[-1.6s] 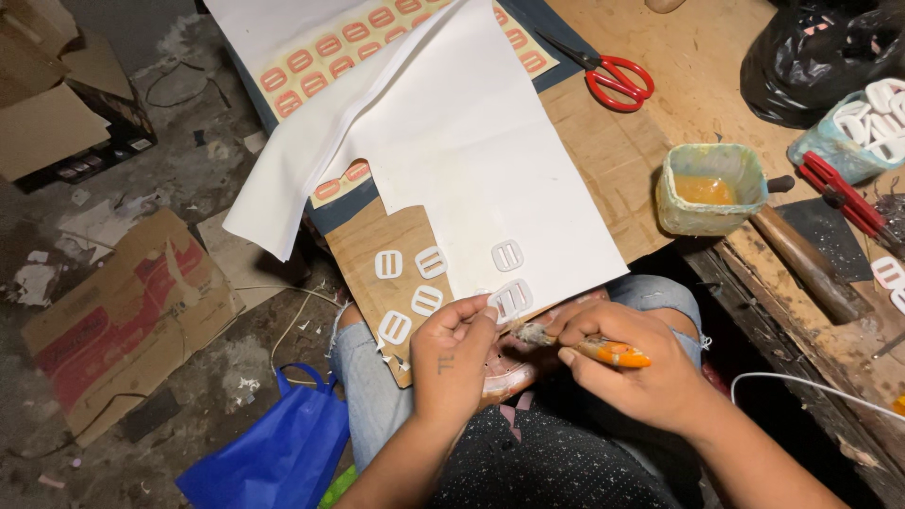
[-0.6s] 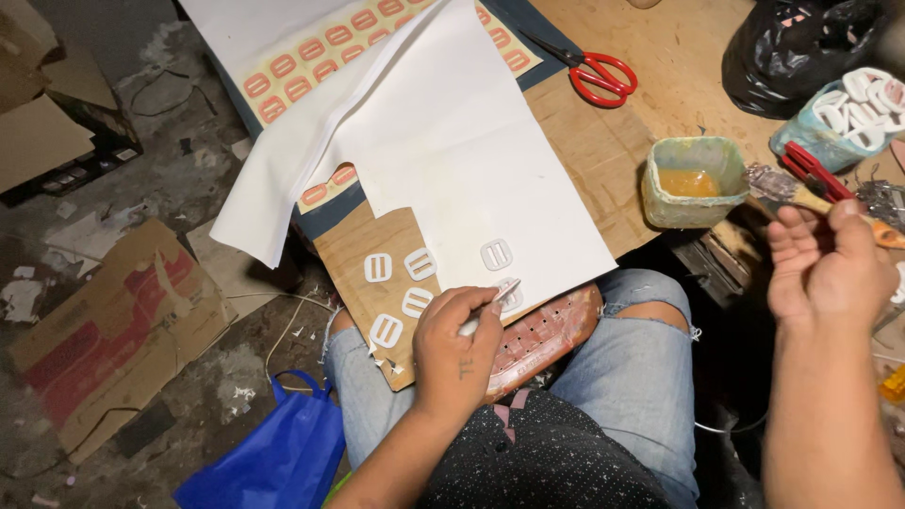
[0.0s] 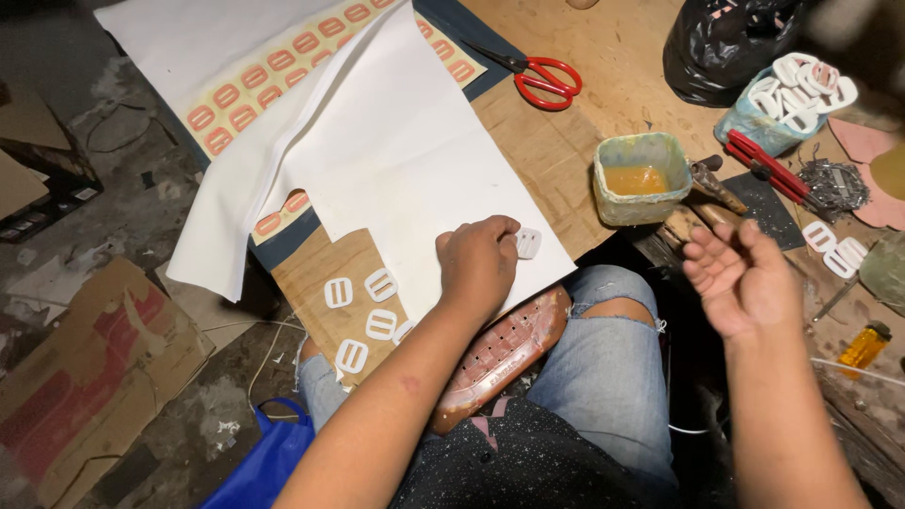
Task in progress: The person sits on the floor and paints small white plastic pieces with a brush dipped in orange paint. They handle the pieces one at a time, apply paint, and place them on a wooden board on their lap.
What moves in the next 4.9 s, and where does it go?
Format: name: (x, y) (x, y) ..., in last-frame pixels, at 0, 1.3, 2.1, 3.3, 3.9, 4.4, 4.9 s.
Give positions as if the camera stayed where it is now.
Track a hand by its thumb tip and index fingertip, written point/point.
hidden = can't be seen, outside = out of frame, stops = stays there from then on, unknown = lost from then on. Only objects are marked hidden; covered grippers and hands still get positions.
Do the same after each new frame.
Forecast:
white plastic buckle: (452, 268) (452, 268) (456, 267) (468, 217) stops
white buckle with pink side: (466, 308) (466, 308) (466, 308) (432, 318) (444, 378) (437, 372) (438, 372)
white buckle with pink side: (403, 334) (408, 336) hidden (382, 350) stops
left hand: (509, 239)/(516, 231) (430, 369)/(409, 336) (398, 353)/(393, 339) (387, 362)/(381, 342) (435, 375)/(443, 362) (423, 375)/(428, 358) (424, 376)/(428, 361)
right hand: (745, 205)/(714, 210) (455, 344)/(444, 307) (457, 273)/(450, 248) (438, 314)/(438, 287) (466, 392)/(455, 381) (483, 343)/(490, 294) (492, 343)/(483, 326)

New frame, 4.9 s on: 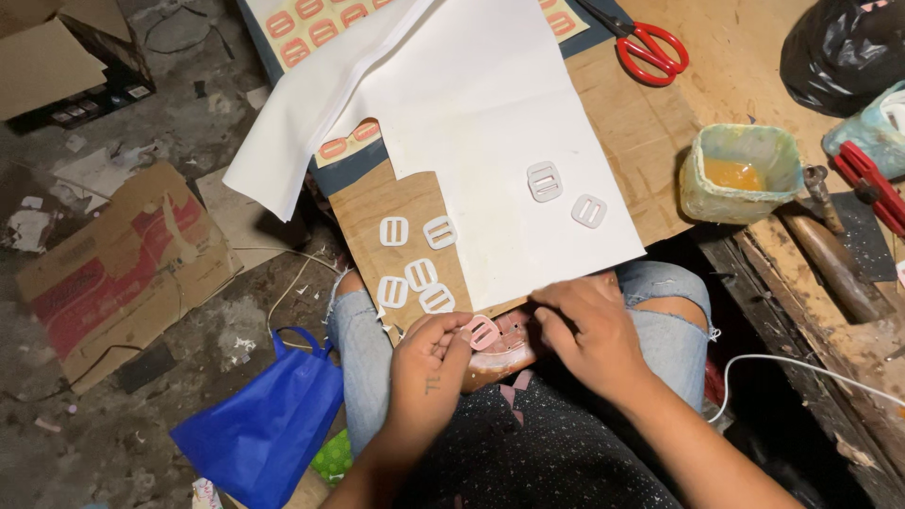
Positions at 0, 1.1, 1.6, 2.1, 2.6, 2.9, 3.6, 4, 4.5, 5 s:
white buckle with pink side: (481, 332) (486, 285) (484, 297) (492, 300) (497, 311) (497, 307) (487, 284) (489, 284) (489, 285) (496, 283)
left hand: (466, 334)/(471, 320) (453, 335)/(445, 310) (471, 316)/(477, 303) (455, 316)/(448, 284) (461, 326)/(456, 290) (458, 324)/(448, 293) (463, 330)/(454, 294) (463, 331)/(453, 296) (466, 329)/(469, 289) (491, 342)/(489, 288)
right hand: (543, 314)/(537, 296) (488, 264)/(497, 256) (500, 289)/(494, 286) (505, 272)/(517, 284) (503, 317)/(498, 290) (512, 305)/(512, 300) (490, 267)/(496, 248) (488, 268)/(496, 251) (485, 268)/(497, 250) (495, 258)/(506, 237)

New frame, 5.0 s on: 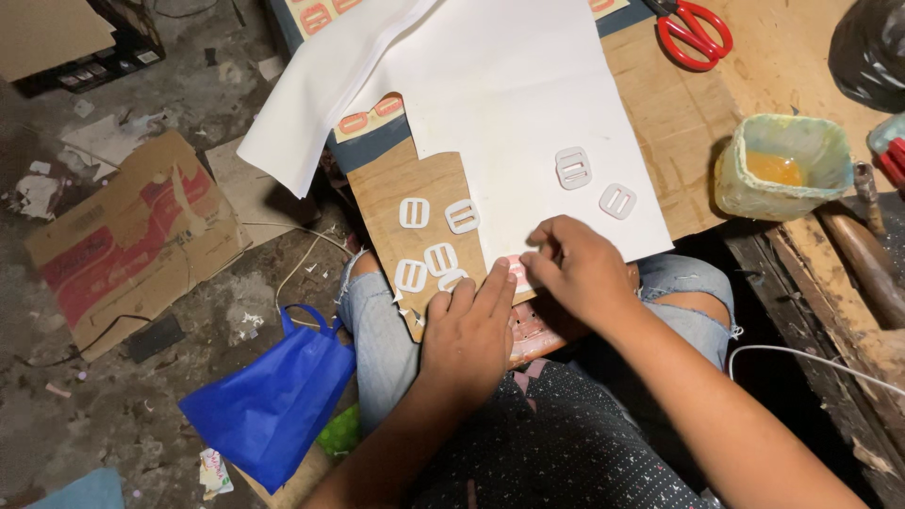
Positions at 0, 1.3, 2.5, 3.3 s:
white buckle with pink side: (451, 280) (456, 286) (505, 230) (503, 231)
left hand: (508, 331)/(509, 276) (454, 327)/(436, 298) (469, 285)/(466, 237) (466, 287)/(463, 238)
right hand: (518, 246)/(531, 225) (487, 293)/(476, 277) (501, 219)/(526, 195) (496, 219)/(523, 198)

